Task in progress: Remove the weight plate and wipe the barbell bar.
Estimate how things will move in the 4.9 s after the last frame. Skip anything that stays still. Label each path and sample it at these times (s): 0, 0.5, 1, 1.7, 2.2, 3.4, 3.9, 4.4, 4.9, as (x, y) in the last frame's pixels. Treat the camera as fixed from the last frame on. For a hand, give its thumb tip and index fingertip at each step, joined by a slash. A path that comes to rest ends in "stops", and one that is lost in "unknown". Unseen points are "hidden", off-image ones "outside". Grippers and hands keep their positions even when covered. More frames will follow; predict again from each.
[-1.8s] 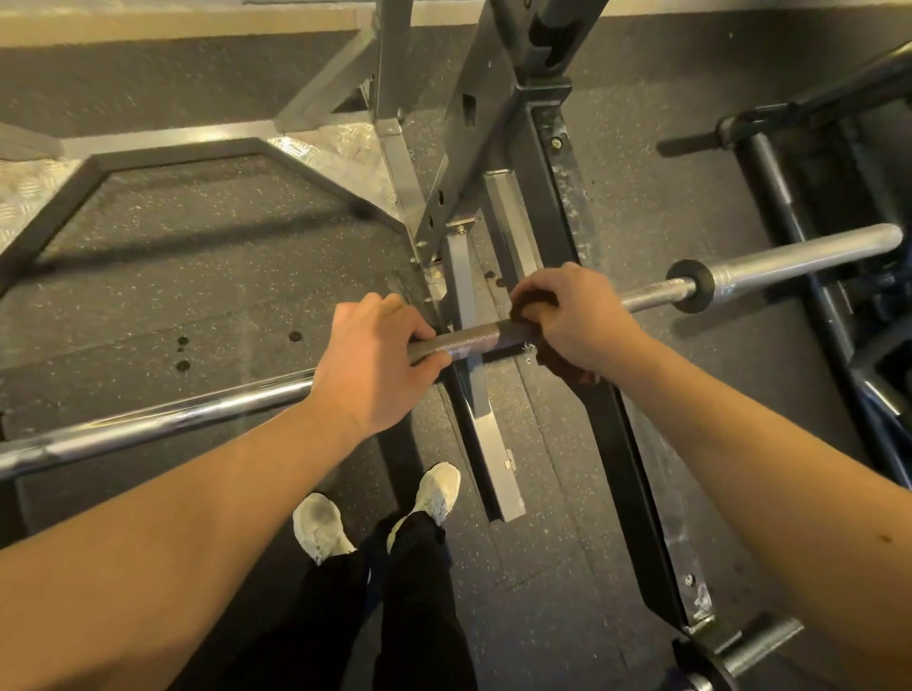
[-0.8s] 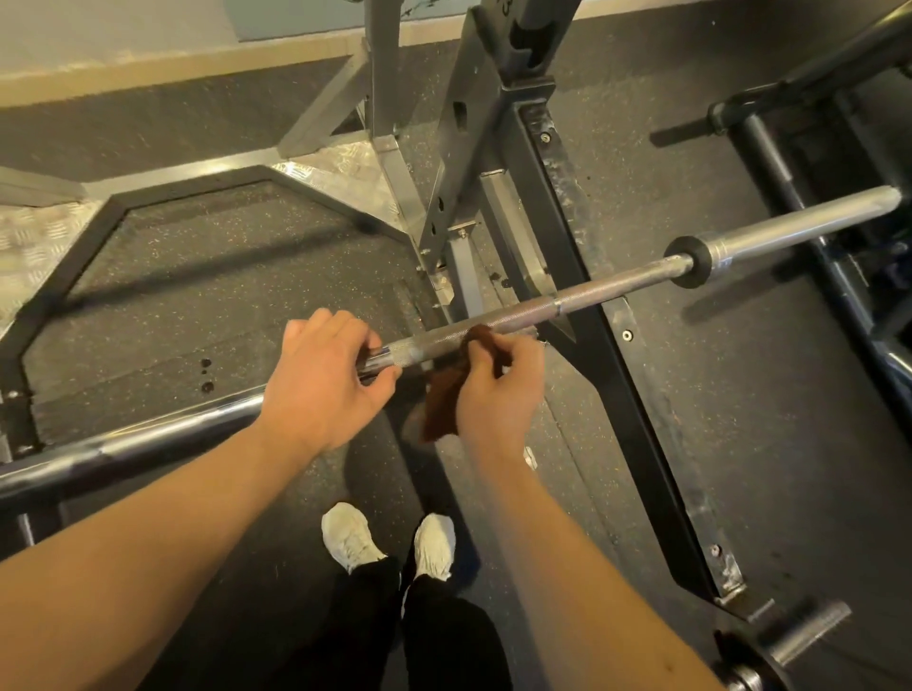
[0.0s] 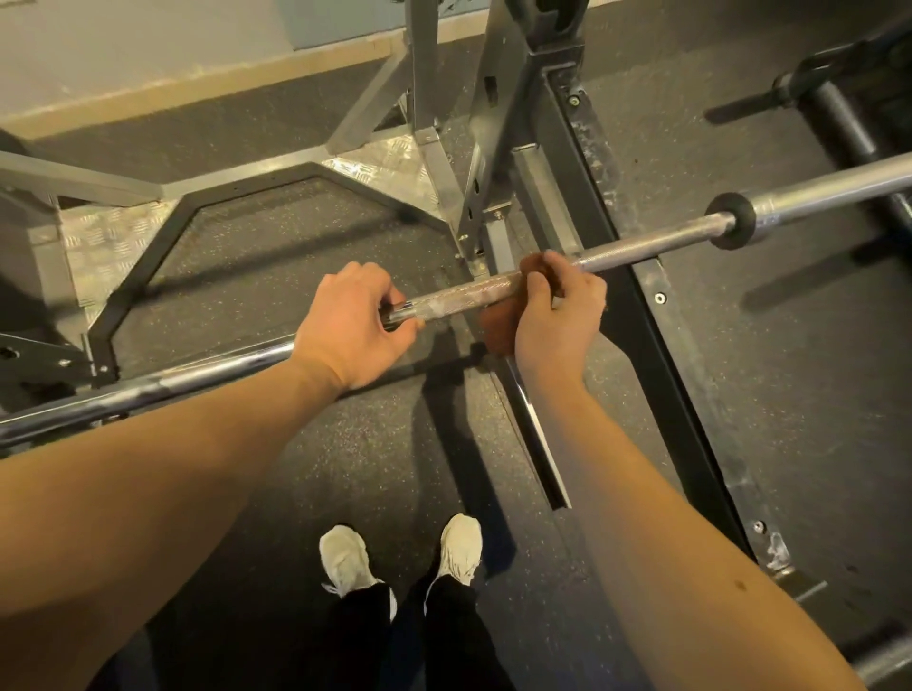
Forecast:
brown cleaning cloth: (513, 302) (507, 323) (504, 289) (495, 302) (444, 348) (526, 288) (513, 287) (439, 313) (470, 305)
left hand: (418, 319)/(398, 311) (419, 316)/(396, 313) (423, 316)/(399, 312) (419, 317)/(399, 309) (419, 318)/(399, 305) (422, 317)/(399, 309) (421, 318)/(398, 308) (414, 314)/(397, 313) (401, 316)/(377, 311)
right hand: (531, 270)/(546, 256) (512, 270)/(532, 279) (486, 288)/(505, 275) (493, 288)/(507, 294) (473, 314)/(475, 319) (525, 274)/(525, 270) (501, 286)/(501, 274) (438, 318)/(432, 294) (464, 310)/(466, 283)

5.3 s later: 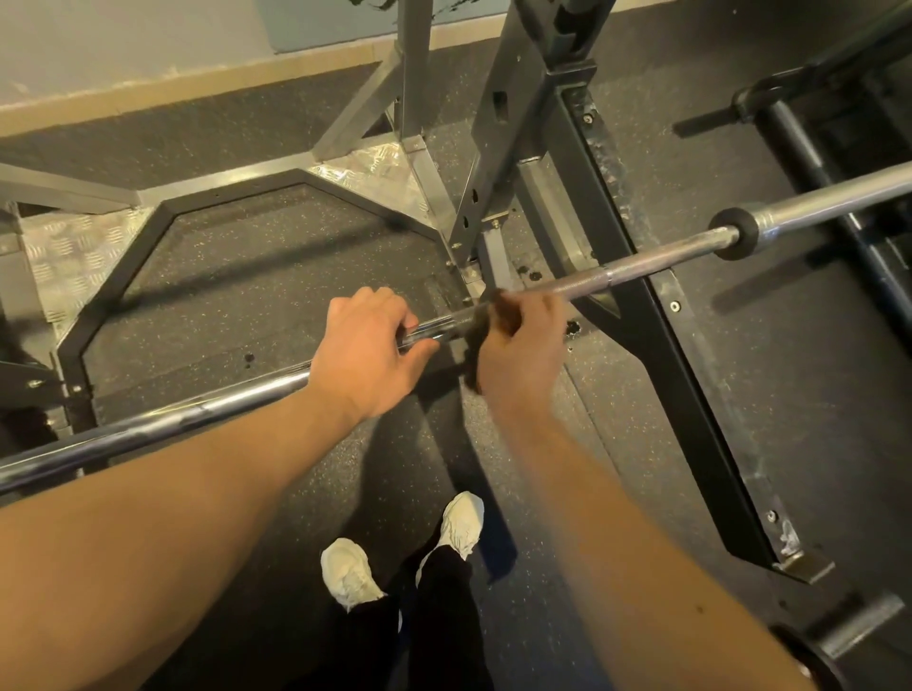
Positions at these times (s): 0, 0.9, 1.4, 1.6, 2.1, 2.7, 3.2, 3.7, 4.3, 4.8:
brown cleaning cloth: (492, 325) (461, 347) (487, 333) (453, 360) (501, 313) (463, 308) (454, 320) (557, 296) (576, 300) (573, 302)
steel barbell bar: (463, 322) (456, 322) (455, 325) (456, 321) (460, 325) (458, 324) (463, 317) (479, 319) stops
left hand: (438, 336)/(412, 334) (417, 330)/(414, 331) (414, 329)/(413, 332) (416, 328)/(414, 329) (418, 329)/(413, 332) (420, 329)/(415, 332) (418, 332)/(413, 337) (422, 327)/(416, 325) (460, 323)/(452, 319) (457, 323)/(453, 315)
right hand: (487, 316)/(492, 304) (472, 334)/(485, 334) (504, 314)/(516, 320) (471, 338)/(480, 343) (500, 303)/(505, 294) (461, 319)/(464, 293) (449, 330)/(459, 306) (545, 295)/(562, 282) (590, 286)/(602, 294) (590, 289)/(598, 297)

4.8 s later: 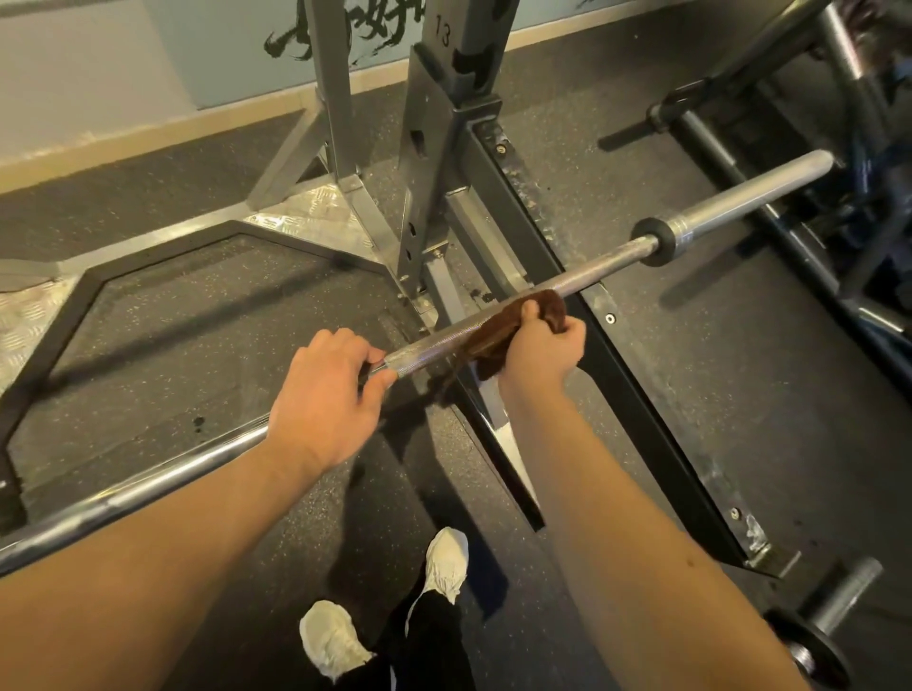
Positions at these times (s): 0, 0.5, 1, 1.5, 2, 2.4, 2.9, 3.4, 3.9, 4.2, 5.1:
brown cleaning cloth: (507, 328) (448, 373) (415, 387) (429, 333) (471, 296) (428, 342) (424, 338) (400, 313) (437, 296) (416, 308) (473, 272)
steel barbell bar: (416, 356) (412, 356) (406, 357) (411, 357) (409, 361) (405, 362) (399, 356) (385, 334) (392, 323) (385, 327) (392, 313)
left hand: (389, 367)/(384, 359) (389, 366)/(386, 365) (388, 367)/(381, 361) (393, 364)/(381, 364) (374, 394)/(348, 376) (375, 396)/(347, 380) (377, 388)/(341, 385) (366, 343)/(343, 360) (363, 343)/(342, 349) (363, 341)/(345, 347) (358, 325)/(334, 344)
right hand: (521, 313)/(531, 320) (465, 344)/(478, 350) (421, 371)/(433, 373) (434, 340)/(423, 319) (472, 310)/(465, 287) (426, 354)/(416, 327) (418, 367)/(421, 318) (400, 325)/(392, 294) (432, 309)/(426, 292) (418, 309)/(420, 292) (471, 269)/(472, 259)

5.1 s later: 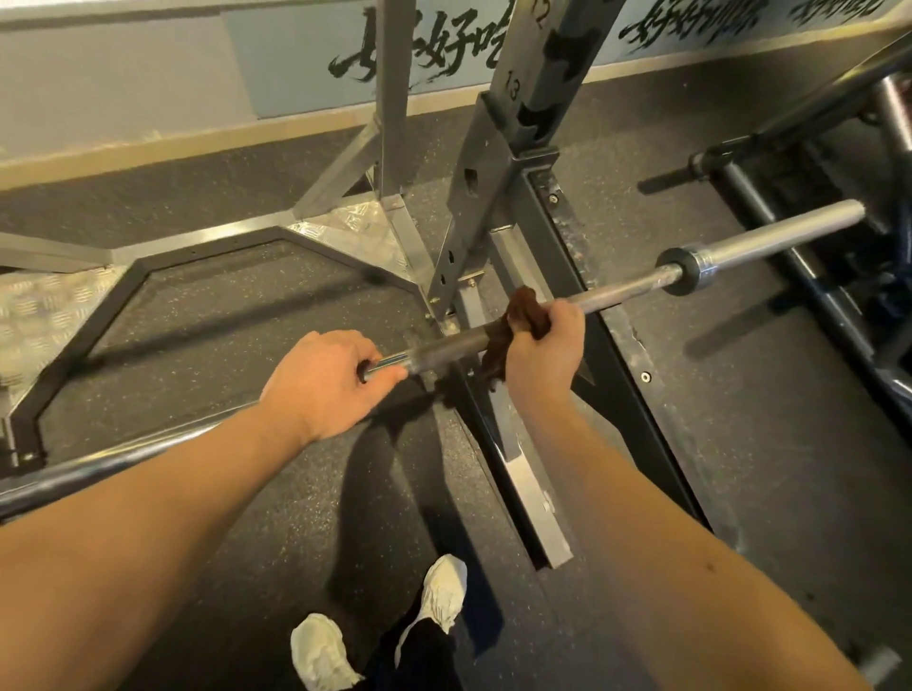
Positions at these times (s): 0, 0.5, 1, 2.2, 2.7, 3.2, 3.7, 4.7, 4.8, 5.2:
brown cleaning cloth: (519, 322) (505, 331) (644, 273) (635, 290) (586, 295) (610, 278) (548, 298) (501, 319) (502, 319) (449, 331)
steel barbell bar: (436, 353) (441, 349) (440, 349) (433, 347) (438, 345) (436, 345) (436, 339) (428, 342) (428, 342) (419, 345)
left hand: (404, 363)/(376, 376) (419, 370)/(413, 355) (416, 370)/(416, 350) (416, 365)/(412, 351) (419, 361)/(415, 347) (420, 360)/(414, 346) (415, 353)/(412, 343) (418, 355)/(405, 337) (400, 364)/(380, 351) (388, 363)/(365, 361)
right hand: (516, 318)/(520, 311) (502, 335)/(509, 321) (662, 275)/(668, 265) (679, 266)/(670, 272) (598, 302)/(612, 286) (627, 280)/(626, 270) (549, 288)/(551, 288) (500, 308)/(506, 308) (500, 308)/(506, 311) (444, 328)/(446, 318)

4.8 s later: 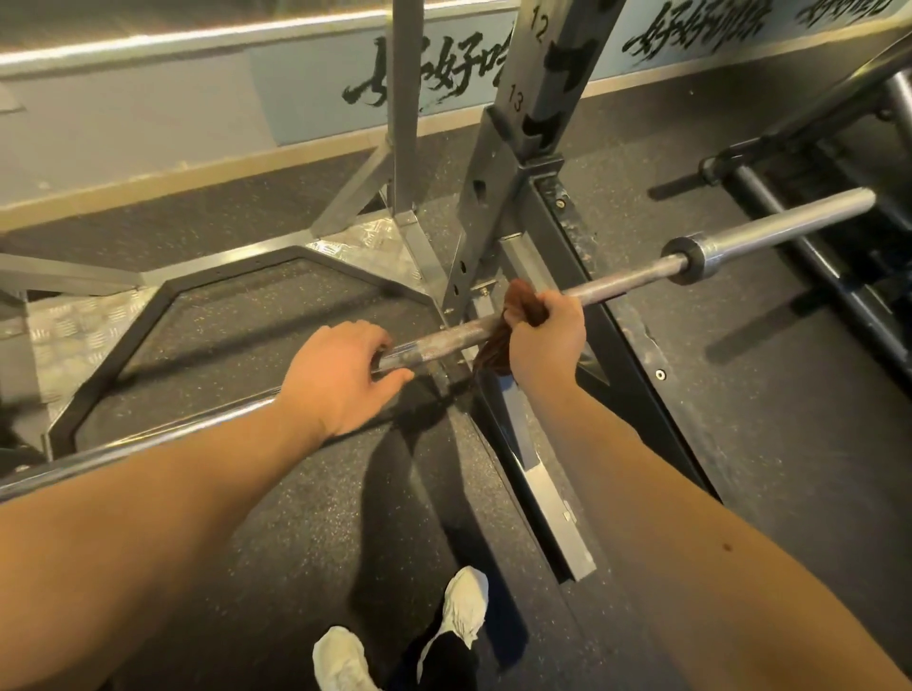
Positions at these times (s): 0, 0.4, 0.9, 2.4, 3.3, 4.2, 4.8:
brown cleaning cloth: (513, 319) (462, 332) (492, 312) (485, 303) (423, 315) (535, 287) (537, 284)
left hand: (415, 364)/(395, 353) (404, 364)/(381, 363) stops
right hand: (511, 308)/(516, 310) (457, 329)/(458, 320) (477, 313)/(481, 311) (477, 318)/(480, 298) (427, 325)/(429, 300) (534, 280)/(538, 274) (540, 281)/(547, 268)

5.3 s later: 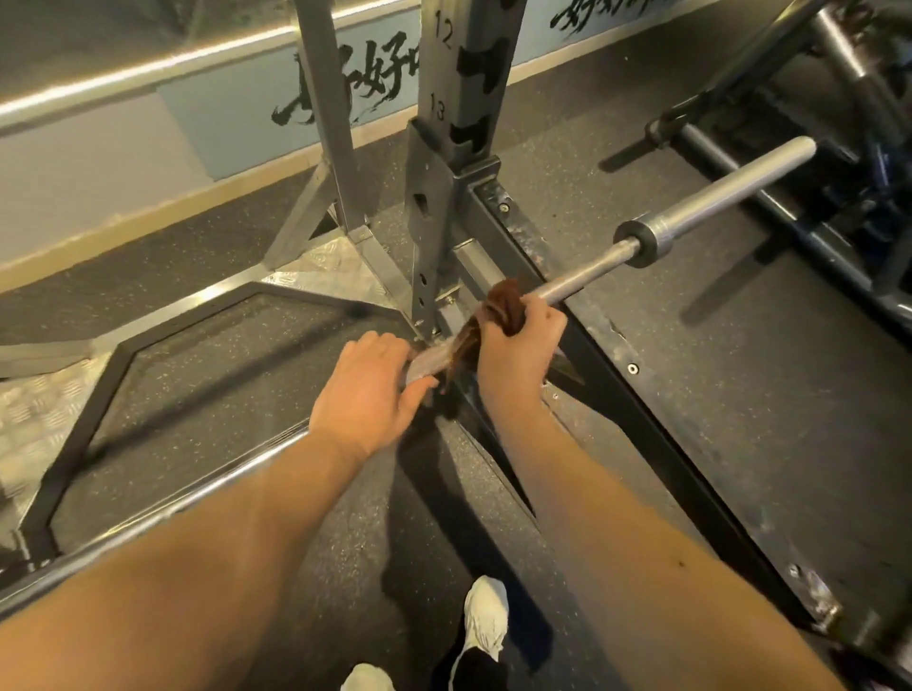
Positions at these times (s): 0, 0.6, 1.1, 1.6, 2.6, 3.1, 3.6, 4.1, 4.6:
brown cleaning cloth: (493, 313) (514, 302) (565, 264) (574, 254) (573, 249) (550, 254) (496, 299) (498, 290) (573, 243)
steel barbell bar: (420, 368) (428, 364) (423, 355) (422, 346) (418, 340) (412, 340) (424, 337) (413, 341) (409, 333)
left hand: (432, 374)/(413, 365) (431, 377)/(415, 364) (425, 363)/(411, 361) (416, 347)/(398, 372) (410, 337)/(393, 370) (406, 332)/(386, 368) (423, 335)/(396, 349) (406, 354)/(399, 345) (400, 338)/(395, 336)
right hand: (485, 309)/(499, 305) (510, 305)/(515, 290) (574, 273)/(579, 251) (584, 265)/(574, 252) (585, 265)/(597, 242) (557, 264)/(564, 243) (501, 302)/(506, 291) (510, 298)/(516, 281) (591, 246)/(591, 233)

